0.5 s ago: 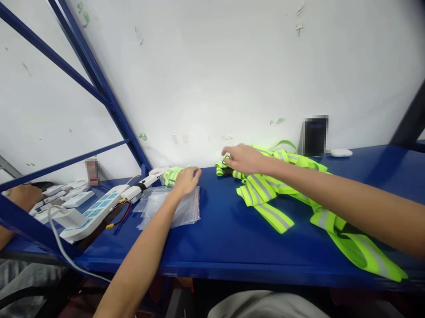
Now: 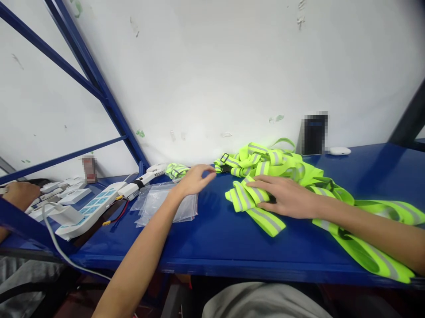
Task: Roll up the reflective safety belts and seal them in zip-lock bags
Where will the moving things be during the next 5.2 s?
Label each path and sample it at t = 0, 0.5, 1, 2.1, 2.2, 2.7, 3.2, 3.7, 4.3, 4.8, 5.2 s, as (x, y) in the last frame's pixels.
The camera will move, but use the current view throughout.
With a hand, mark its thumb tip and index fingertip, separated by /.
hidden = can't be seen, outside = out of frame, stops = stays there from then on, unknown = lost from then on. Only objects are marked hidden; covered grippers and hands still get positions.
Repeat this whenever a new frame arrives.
neon reflective belt with black buckle: (252, 197) (248, 173) (253, 181) (248, 185) (249, 185) (257, 185) (255, 184) (225, 52) (210, 141) (213, 127) (210, 137)
left hand: (212, 173)/(214, 173) (244, 165)/(238, 149) (242, 184)/(237, 156) (231, 162)/(230, 173) (231, 161)/(232, 175) (243, 171)/(232, 171) (250, 180)/(242, 153) (225, 156)/(208, 140) (174, 144)/(177, 137) (162, 104)/(203, 103) (197, 105)/(218, 111)
right hand: (259, 203)/(248, 183) (262, 167)/(256, 155) (258, 175)/(253, 164) (258, 186)/(244, 170) (258, 184)/(246, 164) (261, 171)/(261, 164) (259, 174)/(256, 169) outside (207, 90)/(218, 86) (172, 69)/(192, 67) (179, 63)/(190, 62)

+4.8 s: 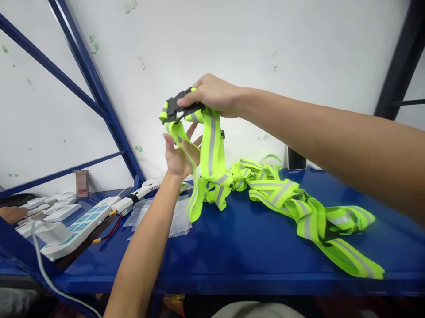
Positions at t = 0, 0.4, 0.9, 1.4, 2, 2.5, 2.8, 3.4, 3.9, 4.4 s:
neon reflective belt with black buckle: (205, 150) (202, 158) (214, 153) (211, 155) (224, 176) (212, 180) (212, 180) (221, 198) (229, 186) (232, 180)
left hand: (163, 131)/(198, 127) (192, 132)/(211, 134) (215, 160)/(216, 156) (205, 130)/(204, 121) (226, 150)/(231, 150) (226, 172)/(226, 165) (223, 171)/(223, 167) (231, 201)/(229, 197) (223, 180)/(229, 176) unknown
right hand: (173, 106)/(189, 104) (179, 101)/(187, 100) (204, 97)/(209, 93) (201, 106)/(203, 105) (203, 122)/(200, 117) (208, 121)/(211, 121) (212, 124)/(211, 120) (243, 167)/(231, 168) (261, 190)/(248, 199) (241, 177)/(234, 174)

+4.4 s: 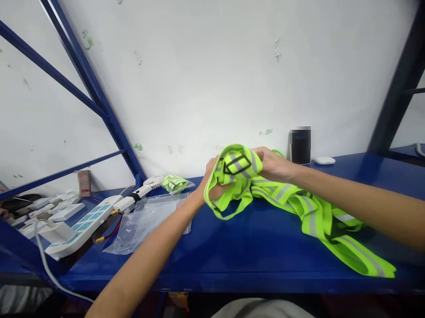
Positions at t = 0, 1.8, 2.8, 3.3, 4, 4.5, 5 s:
neon reflective belt with black buckle: (234, 177) (251, 182) (235, 196) (243, 181) (249, 190) (241, 185) (243, 185)

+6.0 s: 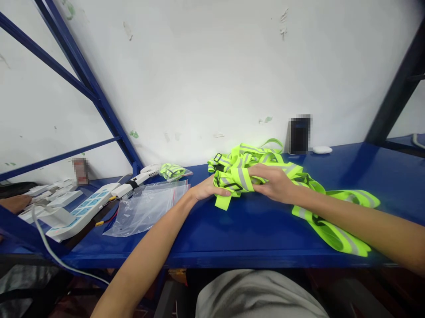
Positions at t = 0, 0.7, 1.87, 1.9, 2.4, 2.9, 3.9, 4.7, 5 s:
neon reflective belt with black buckle: (236, 180) (234, 173) (239, 178) (239, 178) (219, 155) (233, 177) (241, 182) (239, 188) (242, 181)
clear zip-lock bag: (147, 209) (147, 209) (147, 209) (147, 209) (147, 209) (147, 209) (147, 209) (147, 209) (166, 199)
left hand: (232, 195)/(239, 178) (239, 190)/(241, 171) (233, 194)/(236, 169) (233, 194)/(237, 169) (211, 154)/(216, 152) (233, 169)/(233, 169) (240, 178)/(232, 158) (172, 225)/(183, 187) (177, 214)/(182, 178)
right hand: (249, 182)/(241, 179) (245, 170)/(240, 171) (258, 157)/(249, 146) (258, 158)/(247, 154) (243, 181)/(241, 181) (243, 191)/(241, 191) (244, 193)/(230, 162) (237, 199)/(234, 176) (239, 191)/(233, 154)

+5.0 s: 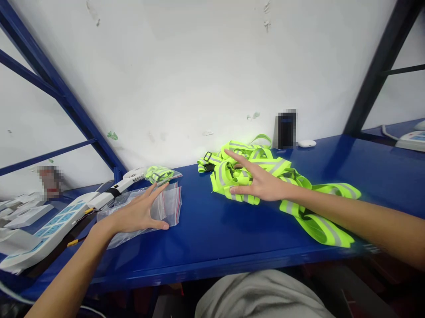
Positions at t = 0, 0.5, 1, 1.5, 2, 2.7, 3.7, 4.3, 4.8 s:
neon reflective belt with black buckle: (234, 181) (238, 177) (243, 179) (242, 188) (239, 185) (237, 190) (237, 188) (238, 181) (237, 182)
clear zip-lock bag: (146, 213) (178, 170) (197, 172) (190, 184) (188, 187) (192, 188) (196, 187) stops
left hand: (167, 223)/(170, 182) (210, 202)/(208, 154) (231, 194)/(232, 159) (235, 202)/(241, 165) (224, 198)/(216, 154) (235, 205)/(224, 176) (233, 199)/(227, 177) (234, 202)/(222, 162) (235, 205)/(223, 161)
right hand: (231, 192)/(223, 153) (232, 177)/(231, 169) (235, 172)/(234, 165) (231, 184)/(227, 176) (231, 183)/(229, 174) (230, 190)/(231, 187) (233, 202)/(229, 187) (236, 187)/(234, 173) (236, 194)/(234, 178)

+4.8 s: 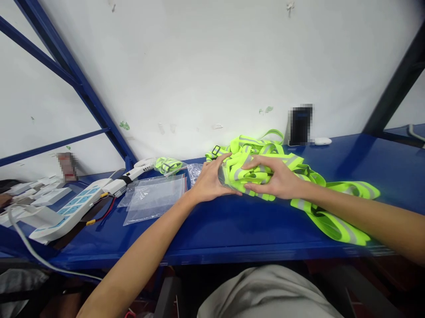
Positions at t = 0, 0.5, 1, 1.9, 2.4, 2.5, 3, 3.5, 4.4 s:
neon reflective belt with black buckle: (247, 175) (245, 178) (243, 182) (243, 190) (241, 191) (241, 191) (240, 185) stops
clear zip-lock bag: (210, 177) (211, 178) (211, 179) (211, 181) (212, 183) (212, 183) (213, 181) (214, 181) (225, 179)
left hand: (243, 198)/(233, 154) (242, 201)/(236, 159) (247, 203)/(243, 161) (246, 209)/(241, 168) (250, 208)/(239, 183) (251, 208)/(238, 184) (247, 196)/(236, 175) (256, 206)/(245, 161) (248, 193)/(239, 174)
right hand: (246, 186)/(244, 171) (246, 190)/(242, 178) (247, 195)/(240, 186) (248, 202)/(235, 185) (244, 204)/(232, 185) (244, 204)/(231, 185) (243, 194)/(231, 181) (244, 192)/(234, 183) (246, 170)/(243, 165)

